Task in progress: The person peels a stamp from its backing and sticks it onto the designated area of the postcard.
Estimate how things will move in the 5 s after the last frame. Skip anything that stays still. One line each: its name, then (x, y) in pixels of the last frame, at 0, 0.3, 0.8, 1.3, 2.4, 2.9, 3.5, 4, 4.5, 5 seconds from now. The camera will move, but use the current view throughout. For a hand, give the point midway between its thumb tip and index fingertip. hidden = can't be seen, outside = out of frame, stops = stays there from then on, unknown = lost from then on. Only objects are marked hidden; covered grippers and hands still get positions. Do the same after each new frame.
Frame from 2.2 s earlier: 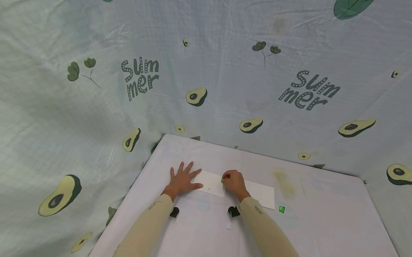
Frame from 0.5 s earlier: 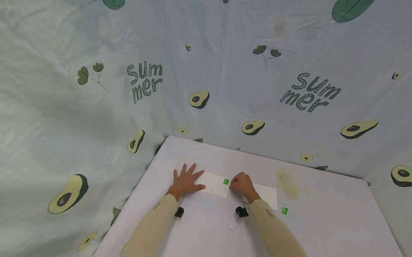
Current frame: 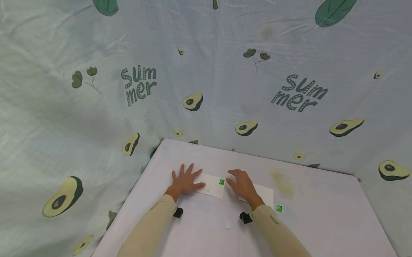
green postage stamp: (279, 208) (279, 208) (279, 208) (279, 208) (279, 208) (279, 208) (280, 206) (281, 204) (283, 197) (282, 190)
left hand: (201, 176) (210, 169) unknown
right hand: (225, 175) (229, 172) (243, 171) (259, 175) (275, 206) (274, 210) (276, 208) (279, 204) (280, 196) (280, 191)

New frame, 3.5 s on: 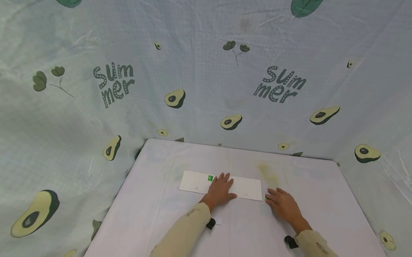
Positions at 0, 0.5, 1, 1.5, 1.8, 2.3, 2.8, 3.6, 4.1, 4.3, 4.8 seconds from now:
green postage stamp: (267, 197) (268, 195) (270, 188) (269, 182) (269, 178) (270, 174) (268, 170) (257, 168) (253, 170) stops
right hand: (263, 199) (266, 195) (267, 188) (266, 182) (267, 180) (268, 175) (265, 171) (254, 169) (252, 169) (252, 169) (250, 173)

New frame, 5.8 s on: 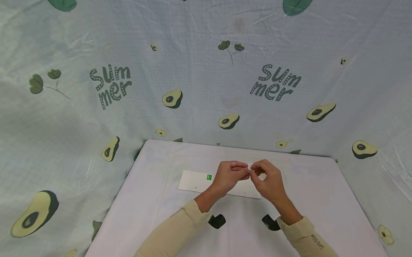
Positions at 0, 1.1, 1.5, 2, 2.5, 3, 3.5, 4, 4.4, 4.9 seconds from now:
translucent stamp backing paper: hidden hidden hidden hidden hidden hidden hidden (255, 168) (264, 163) (278, 173)
right hand: (248, 170) (250, 173) (250, 172) (251, 171) (250, 170) (253, 171) (250, 171) (253, 168) (262, 164) (274, 175)

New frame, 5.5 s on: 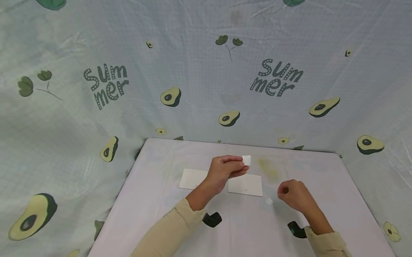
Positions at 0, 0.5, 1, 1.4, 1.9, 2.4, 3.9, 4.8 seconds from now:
green postage stamp: (247, 160) (251, 164) (252, 168) (252, 171) (255, 169) (257, 168) (257, 172) (259, 175)
left hand: (242, 162) (246, 165) (247, 169) (247, 169) (242, 168) (237, 173) (234, 180) unknown
right hand: (275, 195) (260, 171) (252, 172) (253, 170) (254, 168) (256, 166) (255, 170) (259, 173)

